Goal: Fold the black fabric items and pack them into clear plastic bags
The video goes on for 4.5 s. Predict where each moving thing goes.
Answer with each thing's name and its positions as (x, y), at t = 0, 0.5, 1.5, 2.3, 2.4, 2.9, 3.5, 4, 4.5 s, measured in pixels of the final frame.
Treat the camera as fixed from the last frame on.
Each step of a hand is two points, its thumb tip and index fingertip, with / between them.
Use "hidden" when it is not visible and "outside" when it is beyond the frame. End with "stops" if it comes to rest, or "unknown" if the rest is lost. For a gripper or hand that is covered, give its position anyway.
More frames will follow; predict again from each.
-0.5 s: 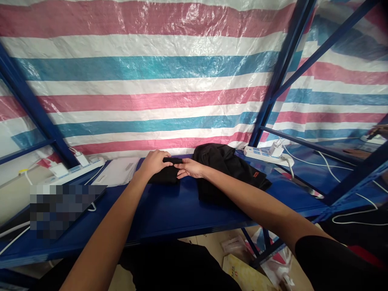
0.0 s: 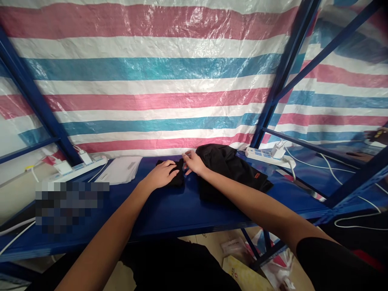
left hand: (177, 171)/(179, 167) (177, 169)/(179, 162) (168, 175)/(167, 174) (163, 172)/(166, 171) (163, 174)/(167, 174) (168, 173)/(168, 171) (165, 170)/(171, 171) (172, 182)/(170, 167) (173, 175)/(169, 167)
right hand: (180, 155)/(182, 156) (168, 191)/(165, 159) (173, 176)/(171, 172) (176, 172)/(172, 173) (176, 178)/(173, 174) (175, 173)/(175, 169) (177, 168)/(171, 170) (173, 177)/(169, 168) (171, 171)/(166, 160)

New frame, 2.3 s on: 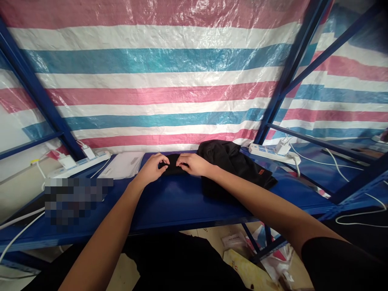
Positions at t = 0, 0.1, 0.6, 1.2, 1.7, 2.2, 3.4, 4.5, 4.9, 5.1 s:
black fabric item: (172, 164) (172, 164) (175, 164) (177, 169) (171, 166) (176, 161) (172, 163) (176, 156) (172, 156) (173, 154)
clear plastic bag: (123, 165) (123, 165) (123, 165) (123, 165) (123, 165) (123, 165) (123, 165) (125, 160) (153, 151) (149, 156)
left hand: (167, 166)/(170, 166) (167, 169)/(171, 169) (172, 168)/(172, 166) (168, 165)/(175, 166) (176, 177)/(174, 162) (177, 170)/(172, 162) (174, 173)/(176, 164) (130, 157)/(129, 156) (154, 159)/(151, 151) (161, 161)/(161, 151)
right hand: (180, 167)/(176, 168) (180, 173)/(176, 169) (179, 167)/(179, 164) (181, 163)/(175, 165) (177, 172)/(172, 163) (174, 166)/(170, 155) (175, 174)/(166, 165) (179, 162)/(176, 153) (176, 164)/(171, 155) (178, 162)/(171, 154)

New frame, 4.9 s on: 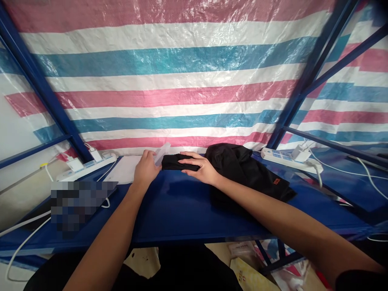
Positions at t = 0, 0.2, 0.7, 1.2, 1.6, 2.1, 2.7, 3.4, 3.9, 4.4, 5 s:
black fabric item: (179, 162) (181, 160) (186, 161) (188, 161) (181, 157) (183, 156) (183, 157) (189, 175) (188, 200) (181, 186) (171, 167)
clear plastic bag: (159, 156) (155, 161) (177, 156) (177, 157) (178, 157) (181, 156) (183, 157) (189, 178) (188, 203) (181, 186) (171, 167)
left hand: (160, 164)/(157, 156) (167, 166)/(168, 155) (179, 170)/(185, 150) (184, 167)/(175, 142) (181, 160)/(176, 154) (183, 164)/(178, 157) (188, 172)/(183, 163) (178, 157)/(185, 161) (182, 173)/(181, 177) (173, 161)/(173, 164) (161, 151)/(159, 153)
right hand: (184, 172)/(179, 162) (185, 169)/(179, 160) (184, 171)/(175, 165) (183, 166)/(183, 153) (188, 157)/(184, 156) (187, 167)/(185, 163) (183, 172)/(185, 171) (191, 154)/(189, 161) (182, 167)/(185, 179) (182, 169)/(187, 179) (189, 156)/(192, 166)

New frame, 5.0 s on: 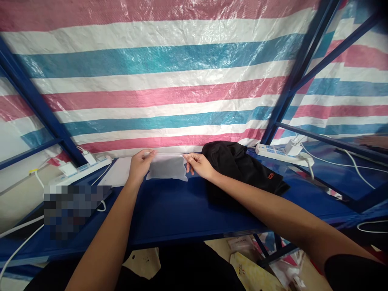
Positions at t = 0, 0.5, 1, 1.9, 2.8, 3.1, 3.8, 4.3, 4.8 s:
black fabric item: (167, 167) (114, 145) (101, 158) (82, 169) stops
clear plastic bag: (167, 167) (112, 145) (99, 158) (80, 169) stops
black fabric item: (230, 167) (230, 167) (230, 167) (230, 167) (230, 167) (230, 167) (229, 175) (226, 172) (199, 174)
left hand: (156, 151)/(155, 154) (126, 137)/(124, 140) (102, 147)/(93, 142) (117, 147)/(115, 147) (122, 157)/(119, 151) (157, 151)/(154, 148) (175, 157)/(175, 155) (189, 159)/(183, 146) (172, 148)/(171, 143)
right hand: (184, 155)/(188, 165) (185, 155)/(184, 162) (183, 158)/(182, 165) (182, 161)/(182, 167) (180, 163)/(182, 171) (191, 154)/(194, 153) (217, 149)/(226, 144) (205, 145)/(204, 139) (208, 172)/(205, 162)

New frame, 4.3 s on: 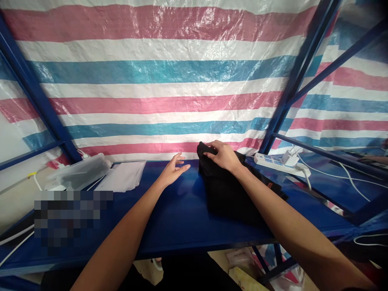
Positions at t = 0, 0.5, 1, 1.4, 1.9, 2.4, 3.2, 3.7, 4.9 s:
black fabric item: (226, 179) (200, 180) (178, 166) (176, 193) (181, 200) (184, 214) (185, 171) (184, 172) (178, 171)
left hand: (189, 166)/(183, 152) (173, 154)/(172, 150) (159, 152)/(157, 155) (167, 161)/(162, 152) (188, 174)/(189, 168) (200, 184)/(198, 174) (172, 155)/(178, 161) (178, 164)/(173, 156) (186, 181)/(179, 162)
right hand: (205, 153)/(204, 146) (208, 180)/(205, 169) (183, 190)/(177, 183) (178, 256)/(166, 222) (175, 261)/(165, 231) (173, 274)/(165, 252) (182, 162)/(179, 160) (184, 163)/(182, 158) (179, 173)/(177, 164)

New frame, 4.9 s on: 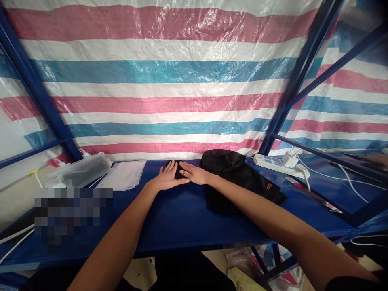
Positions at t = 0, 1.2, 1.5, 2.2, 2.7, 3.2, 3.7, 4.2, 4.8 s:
black fabric item: (179, 171) (180, 169) (179, 172) (178, 171) (178, 176) (181, 176) (182, 176) (183, 179) (186, 178)
left hand: (187, 181)/(179, 162) (178, 177)/(179, 178) (176, 176)/(175, 173) (176, 185)/(175, 177) (173, 178)/(172, 179) (173, 178)/(180, 178) (176, 181)/(178, 178) (176, 178)/(179, 176) (184, 183)/(185, 178)
right hand: (180, 173)/(177, 164) (184, 176)/(178, 170) (186, 173)/(183, 173) (187, 182)/(182, 175) (187, 176)/(182, 174) (188, 173)/(181, 172) (185, 183)/(181, 174) (185, 177)/(182, 174) (185, 171)/(184, 175)

